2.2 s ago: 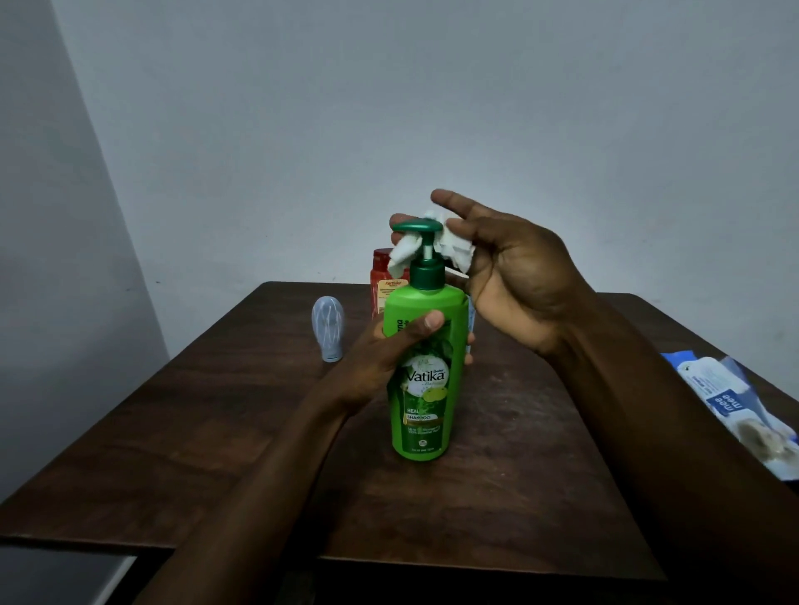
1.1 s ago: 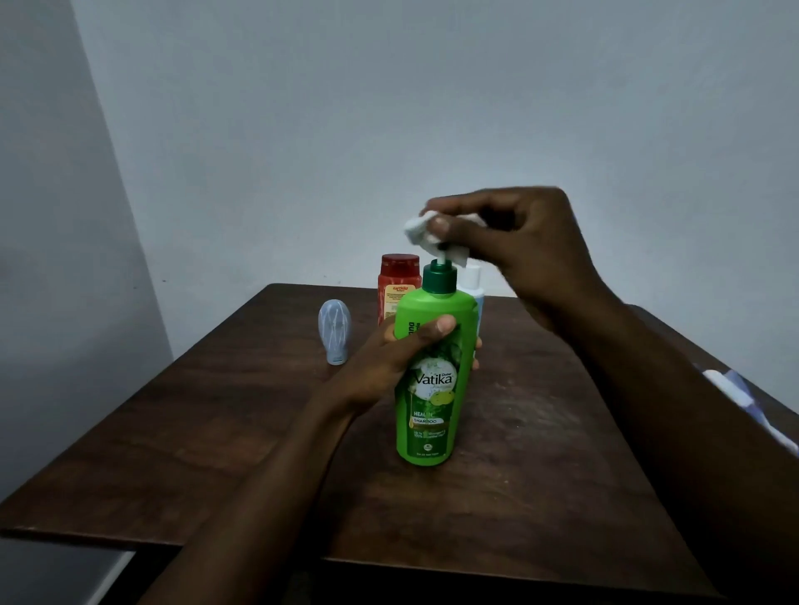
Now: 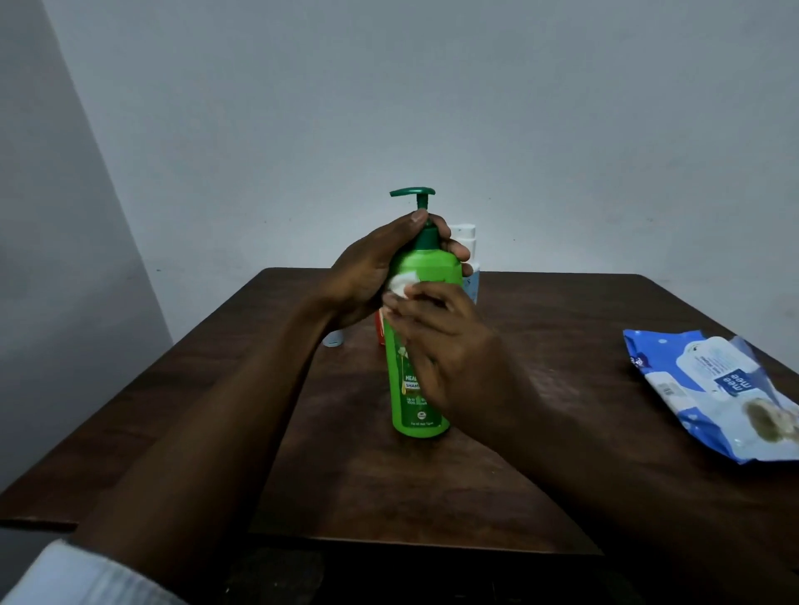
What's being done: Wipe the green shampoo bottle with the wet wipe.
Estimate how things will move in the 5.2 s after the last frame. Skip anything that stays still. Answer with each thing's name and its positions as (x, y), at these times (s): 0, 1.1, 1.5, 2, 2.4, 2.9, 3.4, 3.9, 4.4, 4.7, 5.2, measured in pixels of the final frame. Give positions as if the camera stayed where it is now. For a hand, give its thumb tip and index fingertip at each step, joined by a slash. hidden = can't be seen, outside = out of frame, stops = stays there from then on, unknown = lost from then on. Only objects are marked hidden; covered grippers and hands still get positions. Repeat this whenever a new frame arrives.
green shampoo pump bottle: (421, 328) (411, 322) (418, 300) (438, 312) (434, 300) (438, 294) (447, 301) (451, 295) (458, 301) (470, 291) (569, 252)
white wet wipe: (402, 284) (443, 389) (447, 405) (550, 357) (550, 300) (561, 271) (501, 357) (536, 326) (587, 356) (558, 409) (558, 409)
left hand: (423, 220)/(449, 242) (403, 222)/(421, 239) (379, 203)/(401, 223) (374, 232)/(401, 241) (376, 260)/(406, 255) (377, 265)/(404, 261) (367, 270)/(402, 267) (368, 244)/(391, 249) (373, 220)/(401, 228) (394, 178)/(422, 189) (588, 126)/(613, 150)
right hand: (413, 335)/(392, 307) (440, 394)/(432, 378) (450, 426)/(434, 417) (557, 359)/(561, 337) (554, 343)/(551, 316) (577, 298)/(570, 270) (522, 382)/(497, 373) (546, 364)/(538, 339) (606, 342)/(581, 326) (566, 393)/(551, 380) (579, 416)/(562, 405)

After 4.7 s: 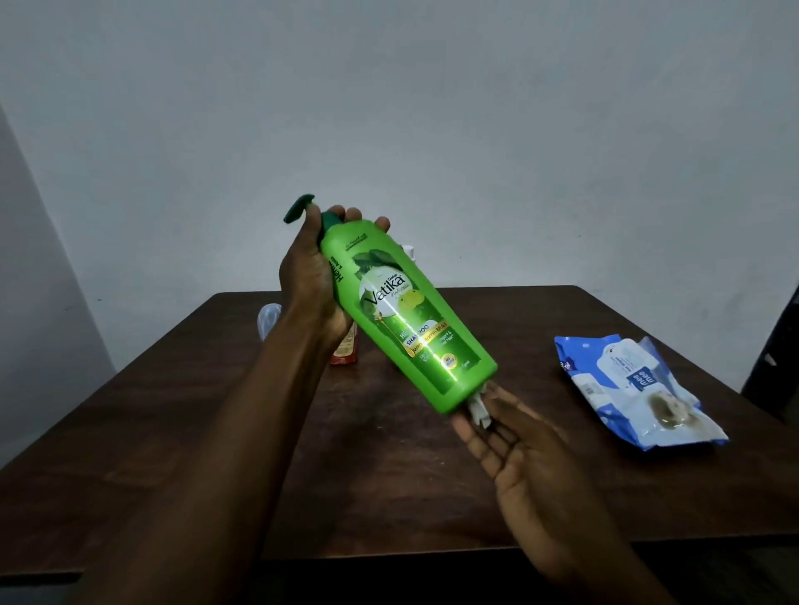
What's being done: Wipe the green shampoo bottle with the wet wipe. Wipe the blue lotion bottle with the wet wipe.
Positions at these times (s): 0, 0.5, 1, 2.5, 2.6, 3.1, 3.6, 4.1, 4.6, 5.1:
green shampoo pump bottle: (397, 307) (473, 268) (467, 285) stops
white wet wipe: (478, 410) (483, 411) (477, 378) (490, 304) (489, 303) (492, 310) (460, 325) (400, 341) (413, 417) (395, 343)
blue lotion bottle with white pump: (386, 300) (386, 300) (386, 300) (386, 300) (386, 300) (426, 304) (407, 317) (377, 365) (366, 369) (362, 373)
left hand: (323, 205)/(349, 215) (486, 160)/(508, 179) (470, 195)/(489, 203) (469, 212)/(484, 221) (471, 213)/(484, 221) (422, 256)/(412, 237) (400, 261)/(397, 258) (376, 290)/(383, 286) (371, 298)/(376, 292) (369, 300)/(373, 293)
right hand: (484, 395)/(471, 384) (501, 417)/(486, 407) (487, 378)/(481, 368) (488, 303)/(487, 287) (488, 304)/(488, 287) (490, 307)/(499, 291) (464, 325)/(464, 313) (398, 349)/(394, 327) (409, 424)/(407, 408) (395, 341)/(393, 329)

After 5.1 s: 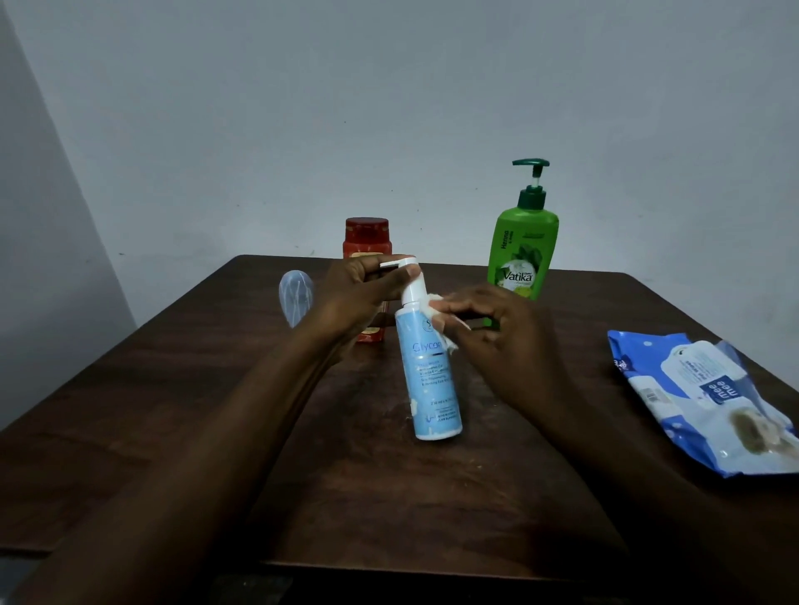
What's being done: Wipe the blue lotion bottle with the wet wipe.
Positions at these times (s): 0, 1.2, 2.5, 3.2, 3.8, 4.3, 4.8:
white wet wipe: (442, 321) (466, 419) (471, 308) (496, 409) (476, 388) (485, 303) (495, 424)
blue lotion bottle with white pump: (427, 358) (453, 352) (474, 354) (483, 346) (471, 348) (485, 352) (488, 345)
left hand: (414, 269)/(417, 261) (464, 266)/(448, 262) (473, 276)/(460, 260) (480, 278)/(484, 277) (482, 275)/(461, 274) (491, 258)/(491, 280) (494, 266)/(483, 284)
right hand: (443, 318)/(440, 304) (463, 431)/(457, 417) (478, 302)/(475, 287) (502, 420)/(494, 403) (485, 403)/(479, 385) (499, 308)/(497, 295) (511, 436)/(499, 424)

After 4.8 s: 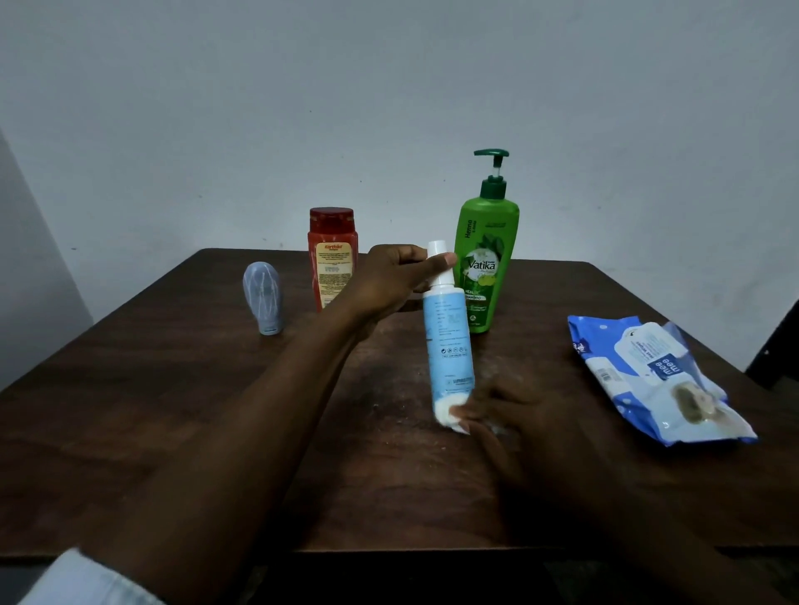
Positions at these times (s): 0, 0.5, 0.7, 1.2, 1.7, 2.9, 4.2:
white wet wipe: (452, 412) (453, 298) (458, 296) (464, 388) (475, 296) (489, 397) (463, 312)
blue lotion bottle with white pump: (448, 336) (456, 339) (459, 339) (462, 331) (472, 335) (485, 327) (476, 356)
left hand: (451, 257)/(442, 276) (463, 258)/(449, 270) (455, 261)/(455, 270) (462, 262)/(447, 267) (480, 265)/(463, 264) (486, 262)/(485, 271) (480, 278)/(461, 281)
right hand: (467, 422)/(456, 411) (462, 299)/(460, 285) (471, 299)/(467, 283) (480, 399)/(472, 384) (487, 299)/(486, 288) (502, 409)/(496, 393) (482, 323)/(473, 313)

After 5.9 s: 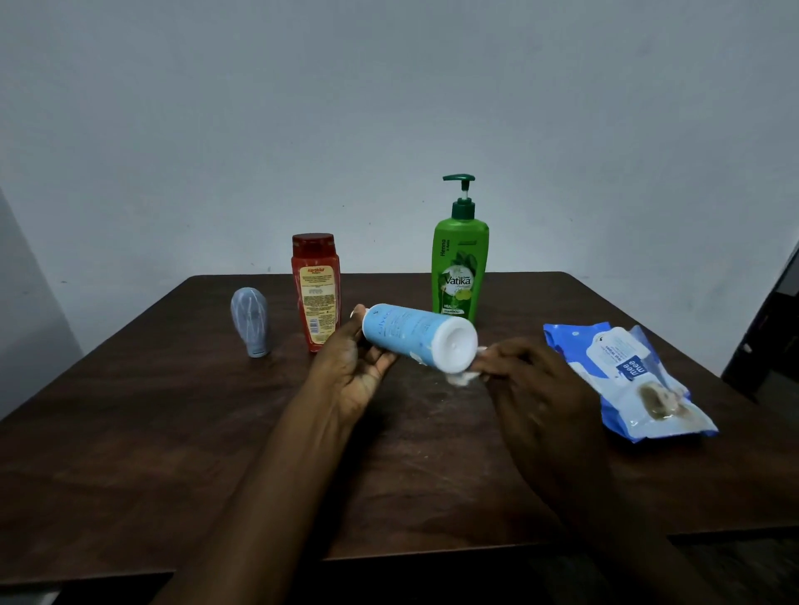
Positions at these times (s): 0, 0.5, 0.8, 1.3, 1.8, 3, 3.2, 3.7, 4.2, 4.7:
white wet wipe: (464, 375) (458, 326) (472, 357) (491, 397) (474, 359) (416, 356) (407, 358) (410, 332) (412, 306) (407, 302)
blue lotion bottle with white pump: (409, 333) (402, 336) (404, 339) (419, 341) (411, 363) (404, 388) (401, 389) (404, 392) (406, 383) (406, 382)
left hand: (374, 311)/(378, 314) (367, 298)/(374, 304) (364, 301)/(365, 305) (361, 293)/(362, 290) (392, 291)/(396, 264) (420, 331)/(418, 305) (426, 330)/(399, 319) (438, 323)/(404, 313) (422, 361)/(405, 325) (428, 363)/(404, 324)
right hand: (491, 367)/(477, 355) (474, 353)/(462, 323) unknown

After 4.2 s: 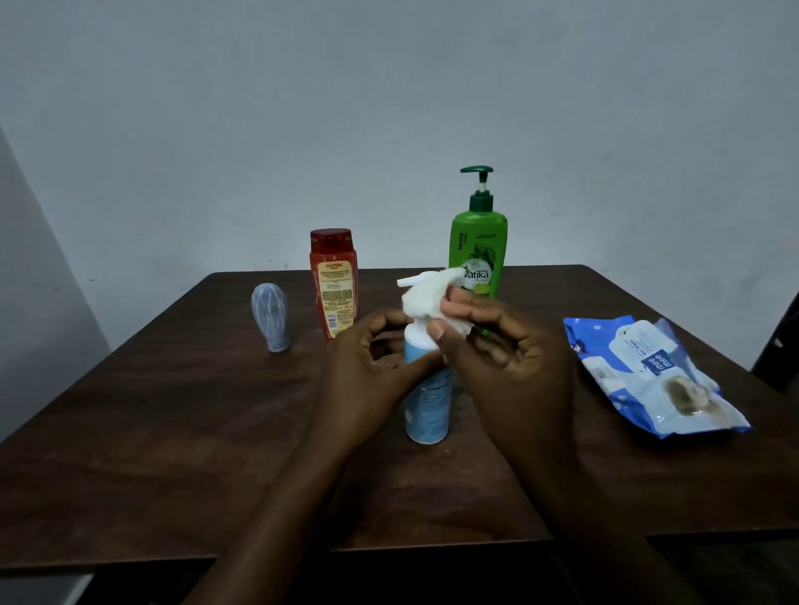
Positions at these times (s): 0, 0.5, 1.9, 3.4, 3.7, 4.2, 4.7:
white wet wipe: (433, 298) (428, 293) (412, 286) (439, 288) (410, 312) (460, 335) (459, 345)
left hand: (443, 353)/(425, 317) (449, 355)/(424, 316) (435, 361)/(423, 319) (449, 375)/(417, 336) (444, 373)/(417, 326) (434, 365)/(420, 321) (432, 364)/(420, 333)
right hand: (440, 330)/(448, 304) (418, 298)/(450, 285) (433, 277)/(404, 278) (425, 273)/(401, 289) (435, 298)/(412, 298) (461, 328)/(440, 328) (448, 320)/(430, 324)

